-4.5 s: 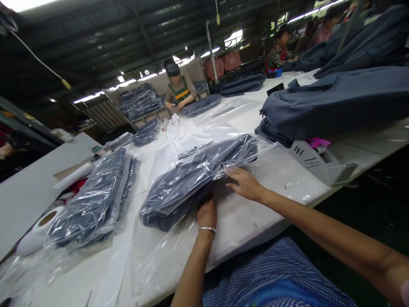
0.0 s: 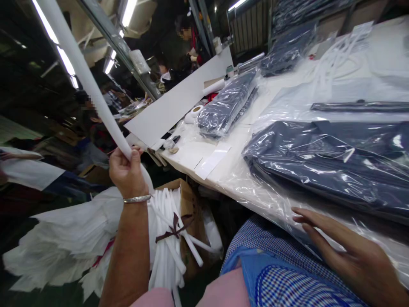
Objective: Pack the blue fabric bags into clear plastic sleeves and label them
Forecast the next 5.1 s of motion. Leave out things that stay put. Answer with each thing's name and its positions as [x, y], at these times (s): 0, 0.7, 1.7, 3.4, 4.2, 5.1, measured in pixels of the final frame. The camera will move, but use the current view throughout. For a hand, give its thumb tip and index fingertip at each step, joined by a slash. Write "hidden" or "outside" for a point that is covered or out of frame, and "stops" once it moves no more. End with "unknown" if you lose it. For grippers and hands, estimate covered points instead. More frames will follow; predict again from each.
blue fabric bag in clear plastic sleeve: [332, 166] [362, 164] [383, 166] [366, 162] [353, 166] [380, 170]
white foam tube: [89, 87] hidden outside hidden hidden hidden
left hand: [136, 152]/[128, 148] [341, 212]/[354, 207] [401, 186]/[387, 187] [333, 178]/[336, 172] [299, 198]/[336, 194] [296, 158]/[301, 144]

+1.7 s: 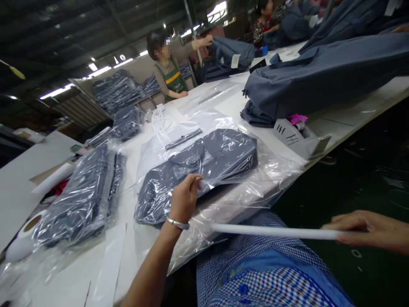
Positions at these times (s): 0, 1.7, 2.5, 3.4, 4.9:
blue fabric bag in clear plastic sleeve: [197, 172] [199, 169] [198, 174] [205, 169] [198, 172]
left hand: [200, 182]/[202, 182] [193, 191]/[192, 185] [199, 214]/[206, 194] [171, 195]/[166, 184] [175, 219]/[170, 203]
right hand: [330, 231]/[333, 232] [209, 191]/[204, 192] [251, 181]/[237, 180] [217, 174]/[211, 161] [254, 209]/[243, 210]

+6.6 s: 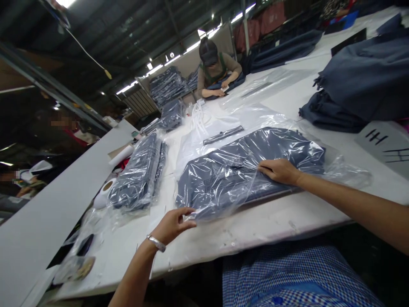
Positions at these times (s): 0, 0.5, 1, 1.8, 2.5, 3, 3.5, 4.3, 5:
left hand: [196, 221]/[195, 212] [185, 198]/[187, 200] [183, 197]/[180, 204] [175, 201]/[175, 204] [187, 216]/[183, 214] [160, 228]/[156, 225] [200, 196]/[200, 195] [195, 191]/[194, 192] [204, 191]/[203, 187]

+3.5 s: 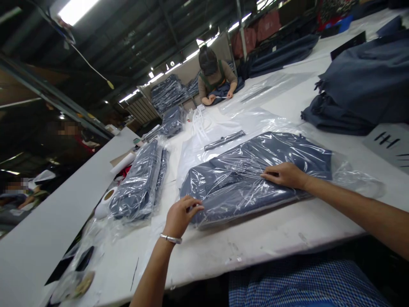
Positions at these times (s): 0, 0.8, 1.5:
left hand: [203, 206]/[202, 205] [197, 200]/[196, 201] [206, 201]/[205, 196]

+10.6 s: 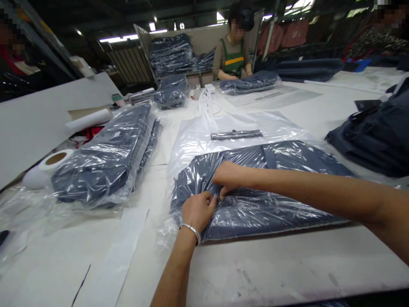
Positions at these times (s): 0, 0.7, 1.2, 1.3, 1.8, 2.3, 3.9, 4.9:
blue fabric bag in clear plastic sleeve: [262, 189] [266, 186] [270, 185] [263, 187] [261, 189] outside [274, 204] [274, 204]
left hand: [215, 198]/[211, 205] [214, 194]/[208, 198] [234, 196]/[230, 180] [237, 204]/[234, 187] [257, 220]/[274, 199] [331, 266]/[345, 211] [102, 294]/outside outside
right hand: [222, 198]/[222, 187] [273, 234]/[272, 243] [311, 231]/[290, 227] [305, 221]/[286, 220] [300, 215]/[291, 214] outside outside unknown

